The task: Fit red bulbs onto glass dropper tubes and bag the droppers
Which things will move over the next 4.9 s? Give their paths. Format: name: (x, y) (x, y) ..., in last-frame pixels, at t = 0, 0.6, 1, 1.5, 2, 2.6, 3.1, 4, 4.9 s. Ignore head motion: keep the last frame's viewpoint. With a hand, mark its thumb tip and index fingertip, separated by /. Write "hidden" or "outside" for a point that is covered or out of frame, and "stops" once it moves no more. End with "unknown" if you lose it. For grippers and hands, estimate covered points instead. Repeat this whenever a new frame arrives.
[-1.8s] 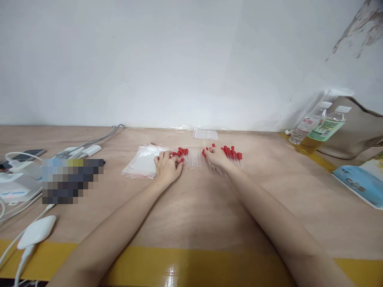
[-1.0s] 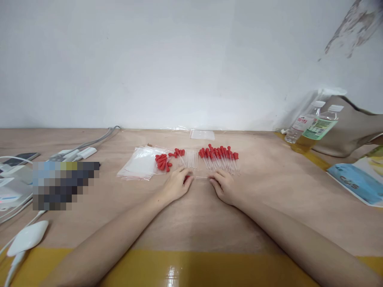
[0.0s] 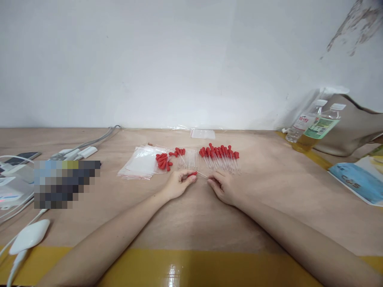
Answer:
red rubber bulb: (193, 174) (193, 182) (192, 184) (194, 178) (225, 151) hidden hidden hidden hidden
clear glass dropper tube: (205, 177) (206, 182) (206, 184) (207, 181) (229, 161) hidden hidden hidden hidden
red rubber bulb: (172, 154) (172, 154) (172, 154) (172, 154) (172, 154) (172, 154) (170, 153) (170, 153) (188, 173)
left hand: (197, 177)/(198, 174) (198, 184)/(199, 185) (198, 185)/(199, 187) (196, 180)/(198, 173) (186, 173)/(186, 170) (178, 165)/(174, 163) (172, 154)/(172, 152) (177, 154)/(179, 153) (192, 176)/(193, 173)
right hand: (210, 180)/(209, 183) (211, 181)/(210, 185) (209, 183)/(210, 188) (209, 178)/(212, 185) (220, 153)/(221, 155) (196, 161)/(199, 160) (198, 157)/(199, 157) (210, 172)/(204, 172) (206, 175)/(200, 173)

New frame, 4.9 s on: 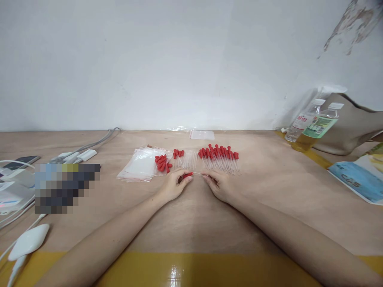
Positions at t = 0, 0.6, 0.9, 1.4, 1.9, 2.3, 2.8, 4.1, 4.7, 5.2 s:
red rubber bulb: (187, 175) (189, 182) (189, 184) (189, 188) (206, 152) hidden hidden hidden hidden hidden
clear glass dropper tube: (202, 175) (203, 180) (203, 182) (203, 187) (212, 163) hidden hidden hidden hidden hidden
red rubber bulb: hidden hidden hidden hidden hidden hidden hidden (159, 166) (182, 175) (189, 180)
clear glass dropper tube: hidden hidden hidden hidden hidden hidden hidden hidden (209, 171) (203, 181)
left hand: (191, 177)/(193, 175) (193, 183)/(195, 184) (194, 186)/(196, 188) (196, 190)/(194, 191) (179, 172)/(178, 164) (179, 173)/(174, 165) (169, 164)/(160, 158) (166, 164)/(165, 165) (185, 176)/(184, 174) (194, 183)/(194, 182)
right hand: (206, 177)/(200, 175) (205, 181)/(200, 181) (207, 182)/(202, 183) (202, 186)/(200, 189) (209, 159)/(209, 161) (202, 154)/(204, 153) (194, 159)/(195, 159) (195, 161)/(197, 159) (213, 176)/(209, 173) (208, 184)/(205, 184)

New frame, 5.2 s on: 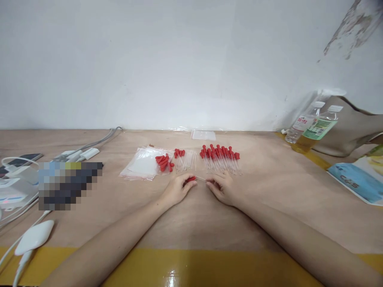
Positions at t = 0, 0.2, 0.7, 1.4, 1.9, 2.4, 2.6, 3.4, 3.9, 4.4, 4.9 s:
red rubber bulb: (191, 179) (191, 178) (192, 187) (192, 184) hidden hidden hidden hidden hidden hidden hidden
red rubber bulb: hidden hidden hidden hidden hidden (162, 165) (162, 165) (190, 178) (189, 177) (190, 181) (191, 187)
clear glass dropper tube: hidden hidden hidden hidden hidden hidden hidden (206, 165) (203, 178) (204, 182) (204, 186)
left hand: (197, 181)/(197, 181) (196, 181)/(196, 180) (197, 189)/(199, 188) (197, 186)/(199, 185) (168, 168)/(163, 166) (166, 167)/(164, 165) (165, 166)/(164, 164) (190, 181)/(190, 177) (193, 181)/(191, 178) (194, 182)/(195, 181) (196, 189)/(197, 189)
right hand: (210, 183)/(207, 183) (208, 185)/(208, 186) (210, 185)/(208, 187) (205, 184)/(208, 189) (201, 155)/(202, 155) (197, 159)/(197, 159) (194, 161)/(196, 159) (212, 169)/(207, 164) (209, 182)/(202, 179) (207, 184)/(203, 184) (208, 185)/(207, 189)

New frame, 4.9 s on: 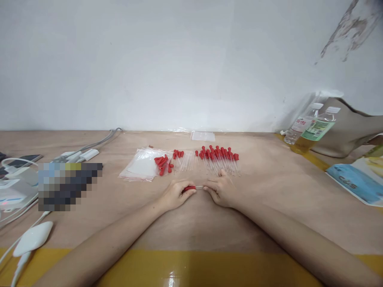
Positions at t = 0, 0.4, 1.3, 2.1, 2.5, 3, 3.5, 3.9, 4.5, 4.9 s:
red rubber bulb: hidden hidden hidden hidden hidden (162, 163) (193, 181) (191, 177) (193, 186) (193, 189)
clear glass dropper tube: hidden hidden hidden (200, 161) (209, 170) (205, 175) (205, 177) (204, 179) (206, 185) (206, 189)
left hand: (195, 190)/(196, 190) (196, 188)/(197, 186) (172, 172)/(167, 170) (161, 164)/(159, 163) (159, 162)/(157, 161) (164, 163)/(165, 160) (197, 183)/(199, 182) (195, 181)/(194, 181) (197, 187)/(198, 189) (198, 190)/(199, 191)
right hand: (206, 186)/(206, 190) (203, 186)/(202, 189) (196, 158)/(197, 158) (203, 164)/(204, 166) (212, 177)/(214, 177) (210, 179)/(206, 177) (210, 180)/(207, 180) (209, 182)/(207, 182) (210, 184)/(207, 186) (206, 187)/(206, 191)

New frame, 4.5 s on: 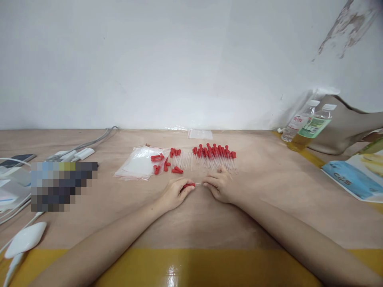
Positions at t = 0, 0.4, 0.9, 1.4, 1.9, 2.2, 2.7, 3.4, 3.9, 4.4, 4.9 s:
red rubber bulb: (189, 185) (190, 188) (207, 153) hidden hidden hidden hidden hidden hidden hidden hidden
clear glass dropper tube: (203, 183) (203, 187) (212, 161) hidden hidden hidden hidden hidden hidden hidden hidden
red rubber bulb: hidden hidden hidden hidden hidden hidden (153, 163) (187, 174) (187, 180) (188, 183) (188, 185)
clear glass dropper tube: hidden hidden hidden hidden hidden hidden (197, 158) (202, 175) (201, 182) stops
left hand: (194, 186)/(194, 187) (195, 188)/(195, 190) (179, 173)/(180, 168) (175, 172)/(178, 167) (174, 172)/(174, 170) (161, 162)/(163, 160) (160, 160)/(160, 159) (188, 176)/(190, 175) (190, 181)/(192, 182) (193, 185)/(195, 184) (193, 185)/(196, 186)
right hand: (206, 183)/(203, 185) (203, 185)/(203, 189) (209, 161)/(210, 166) (197, 153)/(202, 154) (190, 160)/(194, 159) (190, 162)/(193, 161) (196, 159)/(196, 159) (207, 179)/(202, 177) (203, 184)/(200, 184) (204, 182)/(203, 185) (200, 183)/(201, 189)

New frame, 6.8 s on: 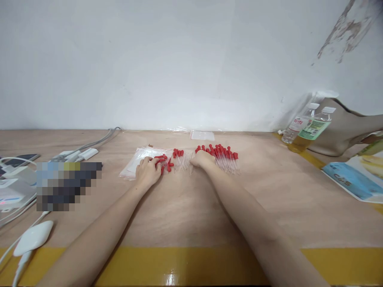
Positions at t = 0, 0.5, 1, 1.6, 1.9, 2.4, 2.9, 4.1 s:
red rubber bulb: hidden (155, 163) (189, 176) (192, 179) (192, 183) (193, 185) (193, 182) hidden
clear glass dropper tube: hidden (204, 158) (205, 177) (204, 181) (206, 183) (206, 186) (206, 182) hidden
left hand: (159, 164)/(160, 161) (158, 164)/(158, 162) (190, 177)/(192, 175) (195, 180)/(195, 180) (197, 184)/(198, 186) (198, 186)/(199, 188) (195, 183)/(196, 178) (158, 163)/(159, 159)
right hand: (193, 162)/(196, 159) (204, 160)/(204, 161) (210, 180)/(207, 180) (207, 183)/(205, 185) (207, 183)/(205, 186) (206, 185)/(205, 187) (204, 180)/(205, 184) (193, 165)/(194, 163)

